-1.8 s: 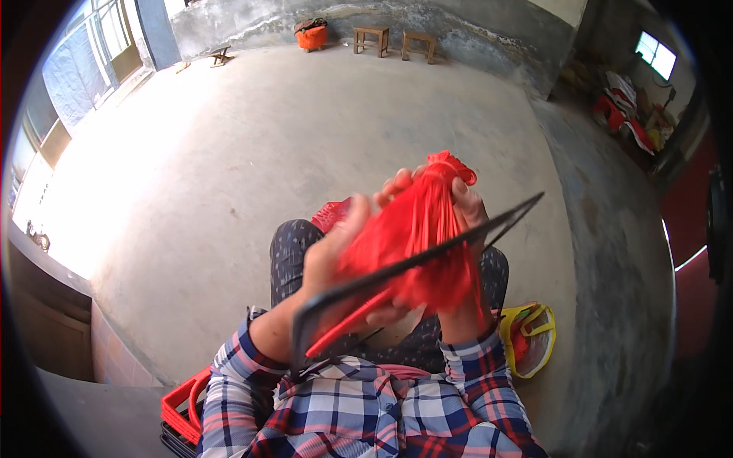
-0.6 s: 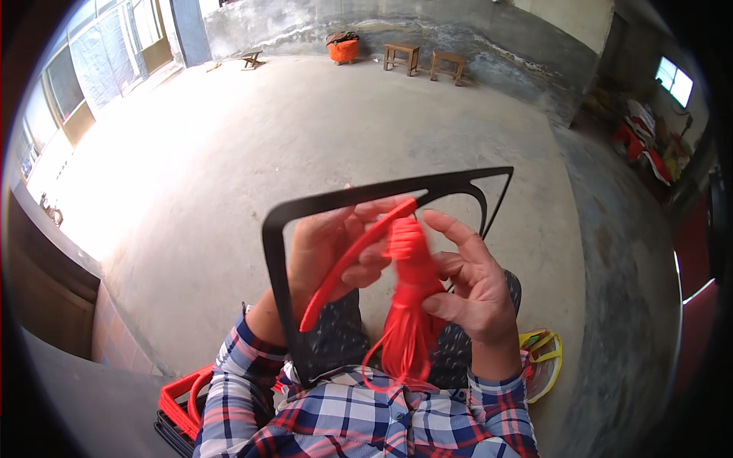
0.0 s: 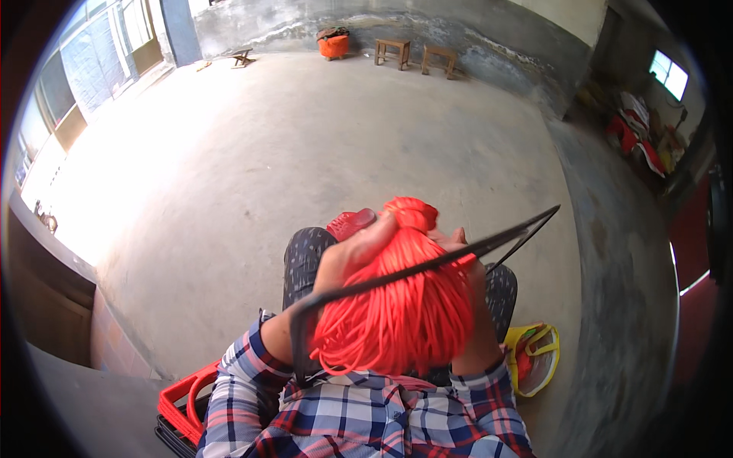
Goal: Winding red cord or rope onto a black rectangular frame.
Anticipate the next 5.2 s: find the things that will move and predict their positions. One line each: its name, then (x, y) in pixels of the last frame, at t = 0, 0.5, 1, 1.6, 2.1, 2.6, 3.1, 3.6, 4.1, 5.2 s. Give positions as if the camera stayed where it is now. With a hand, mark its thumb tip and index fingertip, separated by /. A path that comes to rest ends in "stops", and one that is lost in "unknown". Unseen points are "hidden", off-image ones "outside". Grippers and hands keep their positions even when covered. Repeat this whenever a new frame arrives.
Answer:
black rectangular frame with inner ring: (435, 263) (428, 222) (387, 193) (409, 195) (414, 214) (434, 259) (445, 251) (423, 213) (379, 184) (438, 249)
bundle of red cord: (399, 292) (449, 270) (484, 298) (403, 277) (394, 258) (403, 280) (417, 228) (451, 251) (488, 305) (386, 298)
left hand: (376, 213)/(415, 209) (342, 194)/(434, 227) (365, 227)/(394, 209) (335, 182)/(418, 209) (378, 215)/(416, 211) (354, 211)/(405, 207) (329, 194)/(438, 233) (367, 219)/(427, 222) (352, 218)/(389, 198) (356, 226)/(375, 206)
right hand: (466, 230)/(418, 227) (488, 236)/(469, 221) (533, 259)/(492, 254) (417, 288)/(430, 235) (423, 243)/(437, 222) (457, 197)/(409, 186) (454, 163)/(401, 160) (477, 207)/(458, 203) (548, 280)/(511, 268) (449, 226)/(416, 225)

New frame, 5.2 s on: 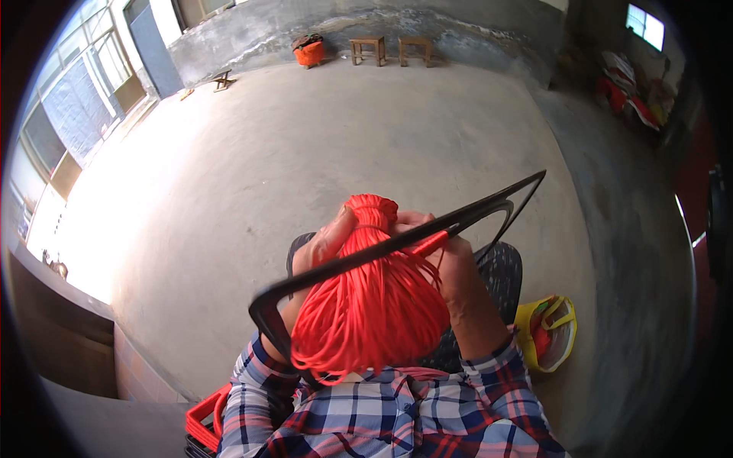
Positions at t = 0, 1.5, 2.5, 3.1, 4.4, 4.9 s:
black rectangular frame with inner ring: (412, 237) (350, 181) (419, 250) (381, 199) (384, 203) (417, 248)
bundle of red cord: (370, 292) (404, 281) (379, 292) (469, 266) (360, 275) (390, 200)
left hand: (326, 227)/(346, 205) (299, 202)/(357, 194) (326, 222)/(363, 224) (337, 230)/(394, 209) (317, 223)/(352, 206) (329, 202)/(413, 223)
right hand: (424, 212)/(392, 216) (425, 279)/(404, 210) (436, 207)/(395, 218) (502, 211)/(464, 213) (462, 211)/(444, 207) (433, 120)/(398, 116)

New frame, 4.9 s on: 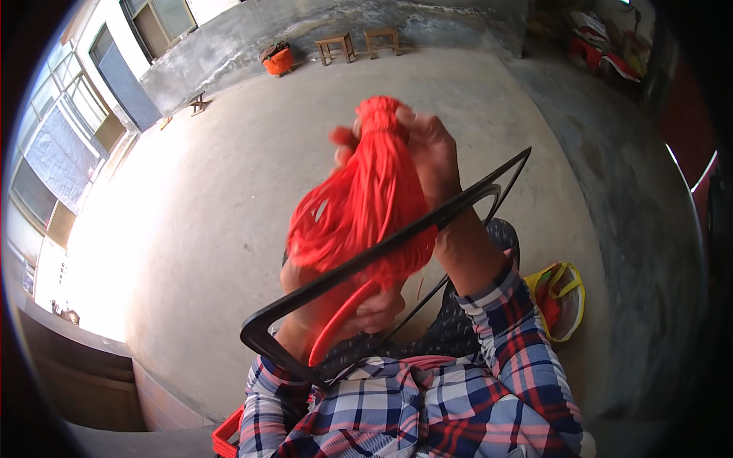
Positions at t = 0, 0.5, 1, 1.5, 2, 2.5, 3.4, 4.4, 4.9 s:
black rectangular frame with inner ring: (401, 238) (373, 202) (364, 191) (356, 193) (322, 191) (358, 194) (333, 189) (411, 239) (330, 183)
bundle of red cord: (369, 195) (422, 191) (413, 248) (418, 264) (467, 232) (394, 251) (428, 248) (391, 214) (511, 259)
left hand: (311, 205)/(393, 214) (331, 238)/(380, 211) (354, 232)/(377, 205) (358, 229)/(370, 202) (322, 224)/(340, 193) (356, 227)/(380, 204) (309, 205)/(354, 193) (305, 195)/(398, 195) (299, 208)/(346, 189)
right hand: (399, 111)/(364, 113) (439, 156)/(417, 164) (398, 242)/(398, 205) (427, 253)/(407, 227) (493, 188)/(483, 190) (394, 199)/(385, 206) (448, 236)/(423, 194) (420, 155)/(389, 148) (546, 199)/(534, 218)

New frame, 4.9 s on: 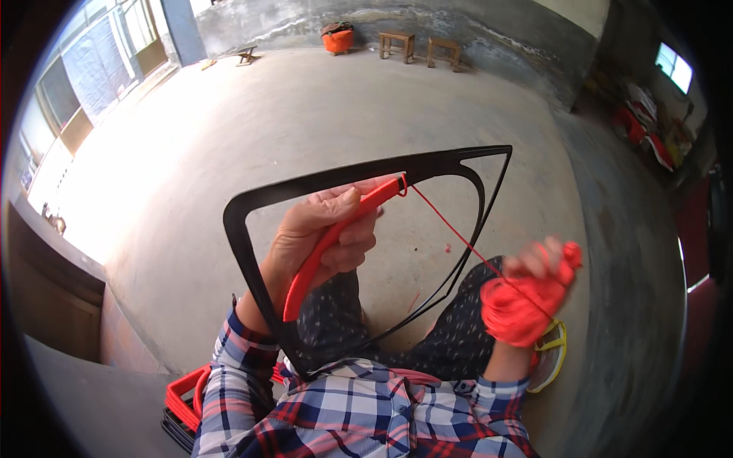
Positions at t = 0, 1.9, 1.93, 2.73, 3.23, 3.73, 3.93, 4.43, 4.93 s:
black rectangular frame with inner ring: (384, 167) (427, 188) (422, 182) (341, 164) (410, 179) (453, 275) (439, 248) (385, 167) (365, 167)
bundle of red cord: (527, 300) (448, 256) (466, 270) (504, 324) (391, 250) (417, 300) (417, 221) (533, 306) (441, 324)
left hand: (345, 182)/(395, 180) (319, 151)/(436, 200) (320, 153)/(430, 196) (316, 184)/(353, 174) (334, 149)/(423, 182) (395, 224)/(419, 208) (354, 176)/(443, 205) (349, 192)/(393, 186) (340, 193)/(379, 180)
right hand: (575, 252)/(561, 267) (493, 218)/(472, 207) (501, 221)/(479, 210) (539, 274)/(512, 275) (396, 259)/(417, 199) (470, 198)/(399, 209) (477, 182)/(447, 170) (592, 259)/(565, 264) (467, 260)/(425, 273)

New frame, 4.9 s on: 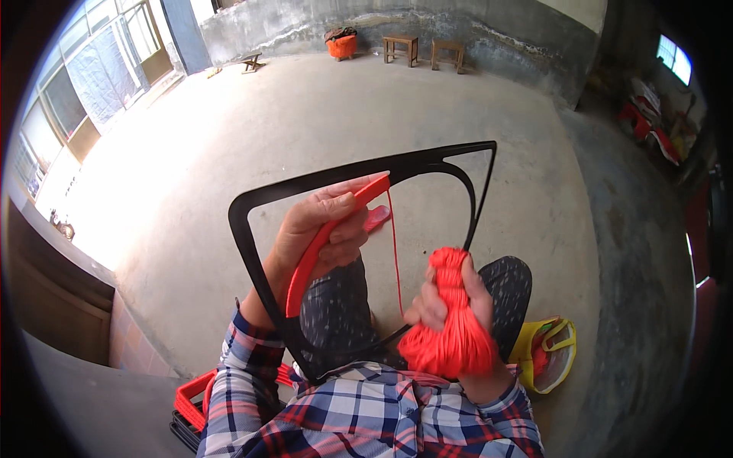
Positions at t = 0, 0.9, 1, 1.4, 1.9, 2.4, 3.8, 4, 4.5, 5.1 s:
black rectangular frame with inner ring: (372, 166) (447, 238) (449, 246) (436, 210) (375, 165) (390, 172) (413, 250) (411, 252) (394, 234) (383, 231)
bundle of red cord: (450, 323) (388, 290) (393, 286) (458, 249) (529, 302) (438, 243) (449, 191) (446, 194) (491, 269) (396, 319)
left hand: (348, 192)/(387, 180) (371, 196)/(416, 203) (383, 214)/(417, 210) (337, 168)/(448, 207) (342, 192)/(386, 179) (353, 218)/(375, 186) (364, 331)/(366, 293) (366, 331)/(369, 293) (362, 318)/(365, 273) (389, 233)/(389, 242)
right hand: (476, 258)/(434, 272) (452, 209)/(419, 205) (454, 198)/(413, 192) (484, 204)/(470, 198) (569, 248)/(549, 250) (455, 222)/(447, 207) (466, 225)/(480, 195) (440, 229)/(468, 189) (547, 257)/(506, 232) (415, 312)/(394, 297)

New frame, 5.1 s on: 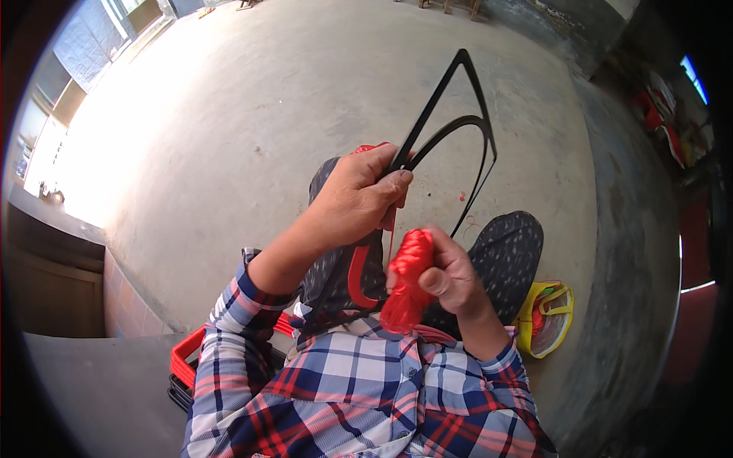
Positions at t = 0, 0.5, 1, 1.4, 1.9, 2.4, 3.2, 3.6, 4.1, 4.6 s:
black rectangular frame with inner ring: (399, 169) (394, 187) (392, 192) (385, 190) (392, 182) (432, 170) (403, 166) (398, 167) (397, 178) (403, 169)
bundle of red cord: (409, 278) (428, 173) (423, 151) (504, 148) (457, 235) (433, 161) (389, 156) (392, 157) (398, 160) (386, 163)
small green plastic packet: hidden hidden hidden hidden hidden (583, 298) (529, 296) (564, 296) (594, 286) (577, 415)
left hand: (406, 173)/(404, 183) (390, 204)/(395, 200) (397, 212)/(406, 193) (389, 206)/(389, 204) (370, 179)/(375, 190) (397, 196)/(406, 183) (366, 185)/(374, 189) (370, 181)/(377, 183) (372, 191)/(384, 187) (371, 196)/(381, 195)
right hand: (435, 273)/(406, 249) (455, 153)/(446, 146) (468, 181)/(485, 147) (549, 189)/(539, 145) (468, 226)/(458, 206) (470, 194)/(463, 160) (520, 302)/(525, 293) (558, 301)/(562, 294) (592, 274)/(599, 263) (629, 416)/(641, 421)

